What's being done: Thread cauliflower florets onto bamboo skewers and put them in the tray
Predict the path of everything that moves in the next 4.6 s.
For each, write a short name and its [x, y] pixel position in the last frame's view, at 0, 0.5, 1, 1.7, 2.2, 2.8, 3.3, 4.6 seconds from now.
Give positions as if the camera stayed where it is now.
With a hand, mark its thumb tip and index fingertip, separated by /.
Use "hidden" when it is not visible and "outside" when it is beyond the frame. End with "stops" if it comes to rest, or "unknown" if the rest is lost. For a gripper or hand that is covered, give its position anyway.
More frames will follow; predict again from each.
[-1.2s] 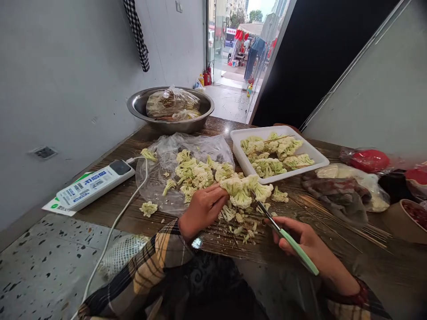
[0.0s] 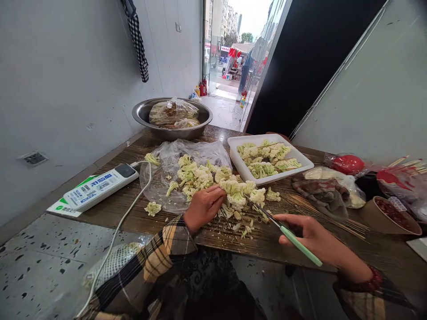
green-handled scissors: [284, 230] [283, 229] [285, 228] [280, 229] [273, 220] [281, 225] [281, 225] [271, 219]
bamboo skewer of cauliflower florets: [242, 192] [240, 192] [239, 188] [239, 191] [235, 185] [234, 184] [238, 188] [232, 163]
left hand: [224, 196]/[226, 201] [223, 197]/[225, 200] [220, 194]/[224, 197] [222, 197]/[224, 200] [213, 187]/[212, 195] [216, 192]/[219, 197] [220, 195]/[220, 203] [215, 179]/[208, 191]
right hand: [278, 239]/[270, 222] [277, 237]/[272, 219] [279, 239]/[275, 216] [273, 236]/[269, 218] [282, 229]/[274, 214] [241, 195]/[237, 196] [245, 197]/[239, 191] [281, 228]/[272, 214]

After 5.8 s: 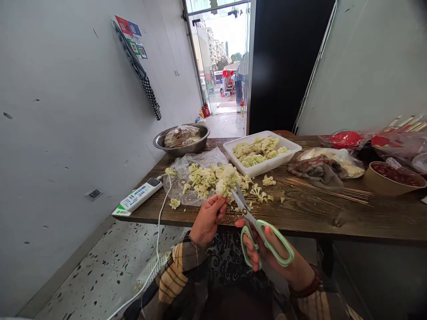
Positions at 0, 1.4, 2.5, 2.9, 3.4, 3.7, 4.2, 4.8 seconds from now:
green-handled scissors: [256, 228] [247, 219] [248, 218] [250, 211] [251, 210] [252, 209] [261, 215] [250, 222]
bamboo skewer of cauliflower florets: [228, 180] [233, 182] [224, 181] [226, 185] [225, 186] [227, 187] [222, 182] [221, 188]
left hand: [227, 196]/[228, 203] [227, 197]/[229, 206] [215, 192]/[218, 197] [216, 196]/[219, 201] [216, 200]/[219, 201] [216, 201]/[218, 203] [209, 195]/[213, 199] [208, 204]/[211, 203]
right hand: [263, 224]/[239, 223] [249, 213]/[236, 214] [244, 232]/[246, 211] [251, 221]/[253, 201] [252, 218]/[252, 200] [254, 216]/[252, 203] [259, 222]/[258, 207] [246, 229]/[246, 212]

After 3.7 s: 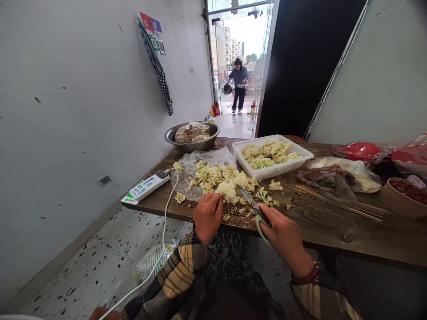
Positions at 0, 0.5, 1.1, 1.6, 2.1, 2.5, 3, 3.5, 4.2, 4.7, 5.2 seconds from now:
green-handled scissors: [257, 212] [265, 219] [251, 225] [251, 227] [250, 228] [260, 219] [274, 211] stops
bamboo skewer of cauliflower florets: [234, 187] [229, 181] [228, 187] [223, 188] [226, 191] [221, 182] [221, 184] [223, 186] [236, 190] [226, 186] [227, 187]
long-stemmed cauliflower floret: hidden hidden hidden hidden hidden hidden hidden hidden [229, 202] [217, 196] [218, 196]
left hand: [221, 199]/[223, 201] [215, 193]/[218, 197] [214, 201]/[217, 200] [208, 199]/[212, 203] [212, 203]/[216, 206] [214, 198]/[214, 199] [220, 204]/[223, 197] [228, 205]/[228, 199] [222, 209]/[221, 199] [220, 197]/[217, 191] [224, 194]/[224, 193]
right hand: [258, 219]/[257, 205] [263, 226]/[263, 211] [249, 231]/[251, 214] [252, 237]/[251, 217] [249, 235]/[248, 219] [264, 228]/[263, 212] [283, 217]/[280, 205] [249, 220]/[245, 213] [235, 208]/[234, 214] [230, 219]/[227, 217] [234, 219]/[230, 219]

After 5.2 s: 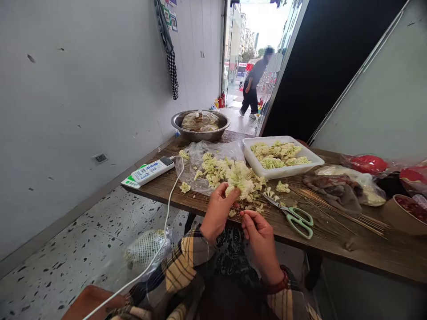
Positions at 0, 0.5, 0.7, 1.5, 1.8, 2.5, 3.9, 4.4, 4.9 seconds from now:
green-handled scissors: [289, 213] [289, 213] [289, 213] [289, 213] [289, 213] [289, 213] [289, 213] [288, 210] [280, 217]
bamboo skewer of cauliflower florets: [241, 181] [240, 181] [239, 179] [248, 177] [242, 176] [247, 169] [237, 170] stops
long-stemmed cauliflower floret: [232, 190] [232, 191] [230, 190] [247, 200] [243, 202] [242, 212] [235, 205] [236, 197] [233, 197]
left hand: [240, 189]/[238, 188] [242, 191]/[238, 188] [240, 189]/[236, 186] [250, 197]/[247, 198] [247, 200]/[245, 200] [248, 209]/[247, 210] [237, 204]/[237, 203] [237, 198]/[234, 196] [234, 196]/[235, 195]
right hand: [244, 215]/[239, 214] [243, 211]/[239, 214] [245, 208]/[240, 212] [250, 203]/[247, 210] [254, 207]/[249, 204] [244, 175]/[243, 181] [266, 186]/[264, 180] [292, 219]/[288, 208] unknown

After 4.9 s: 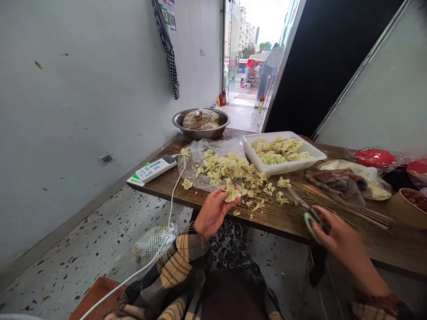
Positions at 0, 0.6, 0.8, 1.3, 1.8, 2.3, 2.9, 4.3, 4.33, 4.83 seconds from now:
green-handled scissors: [278, 211] [263, 222] [261, 218] [263, 216] [262, 216] [265, 220] [267, 228] [290, 202] [291, 203] [290, 206]
long-stemmed cauliflower floret: [232, 192] [239, 194] [240, 195] [243, 195] [244, 198] [242, 198] [236, 197] [239, 193] [239, 193] [244, 200]
left hand: [232, 191]/[234, 190] [243, 195]/[242, 195] [247, 198]/[245, 198] [247, 196]/[248, 197] [248, 197]/[248, 198] [245, 199]/[244, 200] [238, 198]/[240, 197] [239, 193]/[240, 192] [239, 193]/[241, 192] [243, 200]/[242, 198]

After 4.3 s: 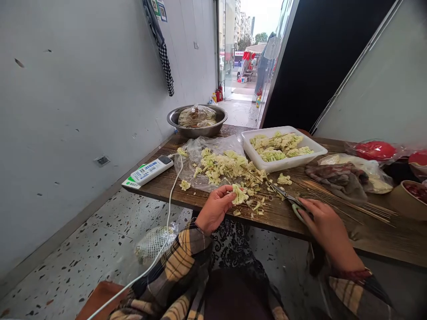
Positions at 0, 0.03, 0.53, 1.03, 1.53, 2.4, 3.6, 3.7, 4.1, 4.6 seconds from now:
bamboo skewer of cauliflower florets: [233, 163] [233, 163] [233, 163] [233, 163] [233, 163] [233, 163] [233, 173] [232, 180] [237, 193] [245, 198]
long-stemmed cauliflower floret: [239, 194] [239, 194] [245, 200] [241, 198] [237, 196] [222, 194] [208, 193] [210, 194] hidden hidden
left hand: [239, 193]/[241, 192] [240, 193]/[241, 193] [244, 200]/[243, 198] [241, 198]/[241, 196] [239, 202]/[240, 191] [221, 188]/[230, 187] [207, 176]/[216, 176] [206, 177]/[217, 175] [229, 187]/[230, 185] [242, 192]/[241, 194]
right hand: [299, 210]/[295, 198] [298, 208]/[294, 197] [253, 189]/[249, 193] [265, 192]/[262, 189] [245, 197]/[239, 193] unknown

